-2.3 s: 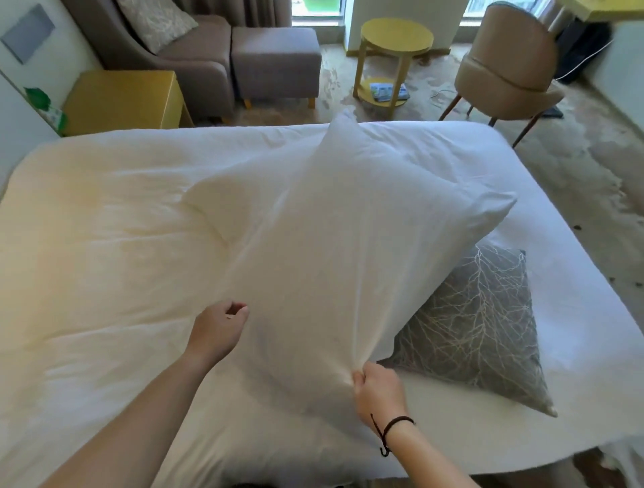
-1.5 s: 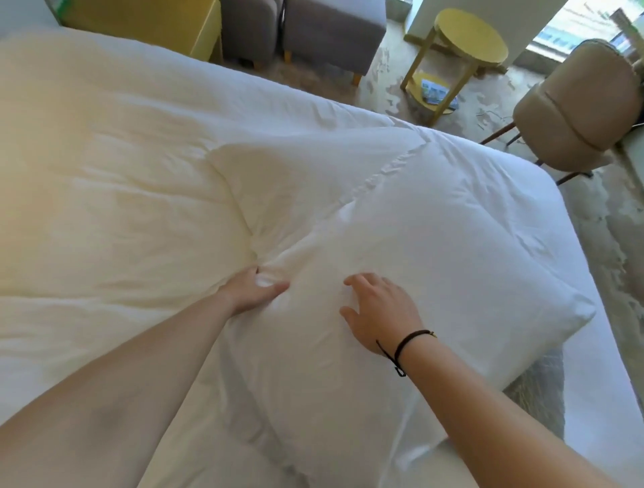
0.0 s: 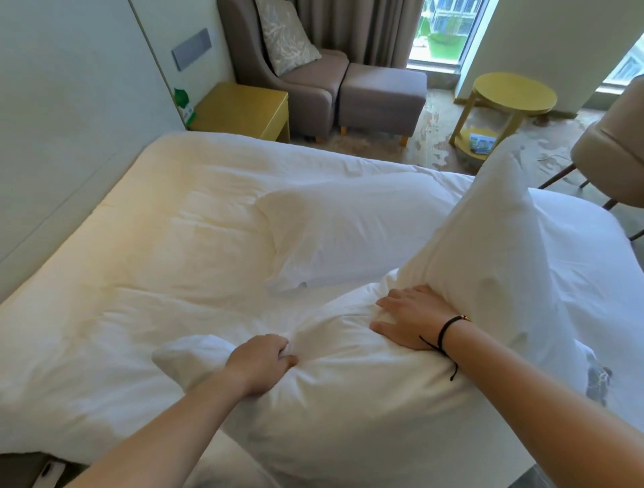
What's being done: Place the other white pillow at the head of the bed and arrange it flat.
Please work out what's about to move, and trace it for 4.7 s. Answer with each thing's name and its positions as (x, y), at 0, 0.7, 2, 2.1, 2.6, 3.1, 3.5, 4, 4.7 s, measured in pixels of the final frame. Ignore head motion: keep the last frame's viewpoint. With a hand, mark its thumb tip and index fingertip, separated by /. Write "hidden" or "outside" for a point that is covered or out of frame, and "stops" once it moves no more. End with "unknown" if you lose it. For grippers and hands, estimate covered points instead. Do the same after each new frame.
large white pillow: (413, 362) (351, 390) (25, 374) (36, 362) (74, 340) (62, 324) outside outside outside
left hand: (298, 354)/(274, 362) (234, 341)/(231, 329) outside outside outside outside outside outside outside
right hand: (371, 322)/(376, 305) (353, 311)/(373, 323) (129, 305)/(141, 303) (131, 278)/(141, 281) (82, 271)/(121, 264) (105, 274)/(109, 281) (60, 171)/(54, 179) outside outside

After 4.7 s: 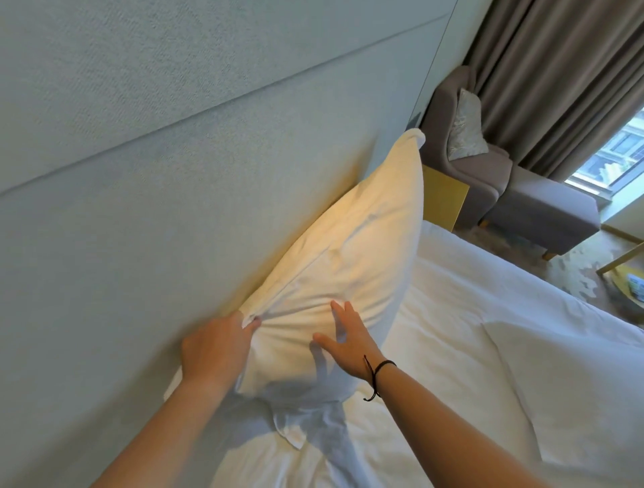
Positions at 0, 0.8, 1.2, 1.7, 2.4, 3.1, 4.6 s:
large white pillow: (327, 287) (304, 283) stops
smaller white pillow: (579, 402) (579, 402) (626, 411) (619, 424) (538, 465) (522, 486) outside
left hand: (258, 316)/(236, 331) (437, 447)/(433, 413) (474, 466)/(472, 443) (515, 474)/(514, 456) (527, 486)/(507, 443) (516, 408)/(493, 390) (560, 481)/(517, 480)
right hand: (313, 332)/(333, 298) outside (579, 437)/(571, 448) (587, 475)/outside (594, 484)/(601, 476) (550, 474)/(558, 456) (610, 467)/outside

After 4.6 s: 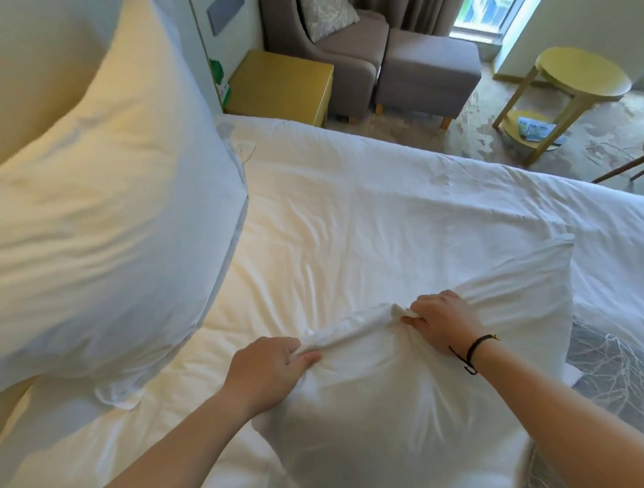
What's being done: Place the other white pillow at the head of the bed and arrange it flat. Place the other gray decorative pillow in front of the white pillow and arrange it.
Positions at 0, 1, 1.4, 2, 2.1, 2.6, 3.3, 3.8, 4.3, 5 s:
smaller white pillow: (423, 382) (235, 224) (236, 237) (244, 248) (244, 245) (243, 245) (254, 243) (259, 230) (252, 252) (220, 261)
left hand: (317, 350)/(282, 365) (188, 330)/(164, 350) (156, 343)/(146, 300) (138, 344)/(139, 331) (141, 345)/(148, 331) (98, 342)/(43, 384) (114, 339)/(117, 322) (149, 325)/(150, 345) (114, 371)/(107, 324) (364, 405)/(382, 397)
right hand: (402, 311)/(426, 324) (166, 265)/(219, 238) (139, 302)/(207, 269) (164, 341)/(176, 343) (170, 340)/(169, 349) (172, 338)/(160, 356) (159, 330)/(173, 326) (146, 305)/(165, 289) (110, 366)/(136, 329) outside

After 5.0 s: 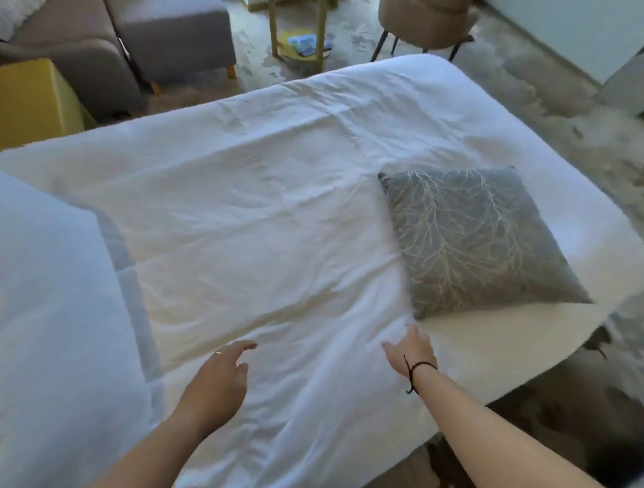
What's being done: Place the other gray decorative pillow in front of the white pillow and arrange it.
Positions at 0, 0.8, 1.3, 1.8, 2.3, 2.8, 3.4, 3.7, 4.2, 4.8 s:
gray branch-patterned pillow: (473, 239) (475, 231) (302, 298) (235, 378) (230, 346) (63, 257) (87, 238) stops
left hand: (241, 363)/(257, 344) (279, 345)/(295, 334) (219, 296)/(216, 293) (137, 431)/(129, 444) (85, 401)/(35, 486) outside outside outside outside unknown
right hand: (383, 341)/(405, 325) (440, 297)/(437, 294) (209, 371)/(224, 374) (168, 325)/(118, 330) (133, 275)/(128, 287) outside outside outside outside outside

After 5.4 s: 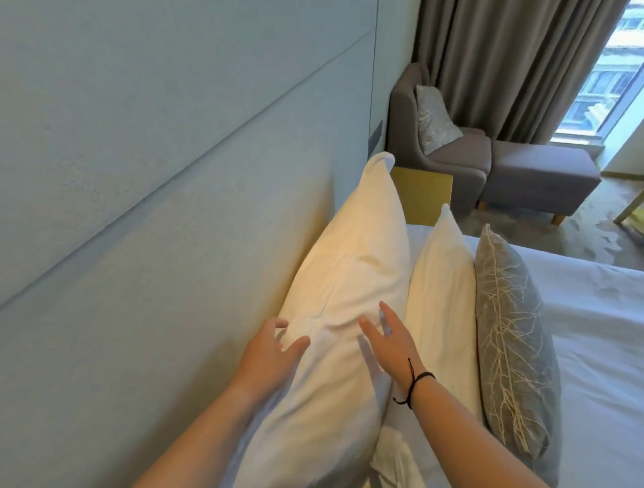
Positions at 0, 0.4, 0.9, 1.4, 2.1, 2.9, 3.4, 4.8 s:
large white pillow: (337, 327) (363, 282) (370, 263) (363, 257) (364, 277) (332, 354) stops
smaller white pillow: (441, 332) (441, 332) (441, 332) (441, 332) (441, 332) (429, 355) (413, 369) (423, 372)
left hand: (308, 335)/(291, 321) (324, 264)/(328, 250) (369, 205)/(370, 202) (363, 163)/(359, 146) (332, 252)/(340, 236) (399, 387)/(395, 371) (399, 417)/(389, 445) (425, 473)/(393, 470)
right hand: (359, 317)/(379, 299) (380, 263)/(397, 252) (391, 246)/(406, 234) (384, 269)/(400, 247) (367, 297)/(394, 280) (406, 423)/(415, 383) (435, 451)/(449, 416) (435, 327)/(418, 315)

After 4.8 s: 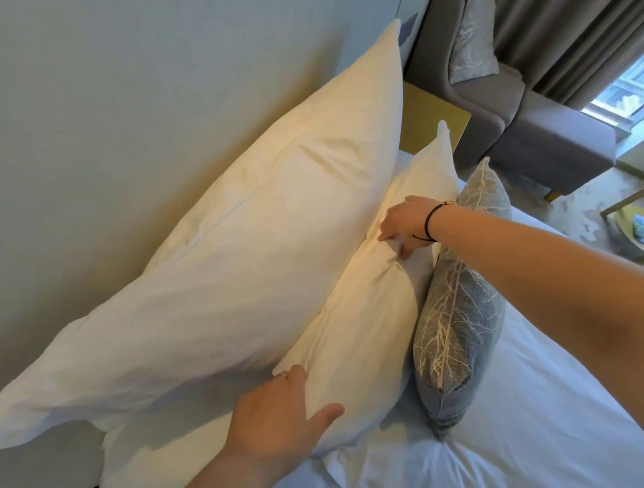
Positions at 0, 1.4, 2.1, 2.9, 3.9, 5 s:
smaller white pillow: (372, 302) (372, 317) (379, 305) (421, 270) (421, 270) (347, 348)
gray branch-patterned pillow: (463, 302) (453, 296) (450, 324) (436, 323) (414, 296) (439, 291)
left hand: (341, 396)/(308, 386) (299, 367)/(304, 364) (394, 232)/(394, 210) (503, 326)/(449, 321) (438, 291)/(398, 290) (254, 431)/(204, 458)
right hand: (400, 257)/(386, 242) (446, 295)/(472, 257) (487, 356)/(517, 312) (497, 320)/(506, 310) (472, 311)/(469, 314) (374, 362)/(448, 319)

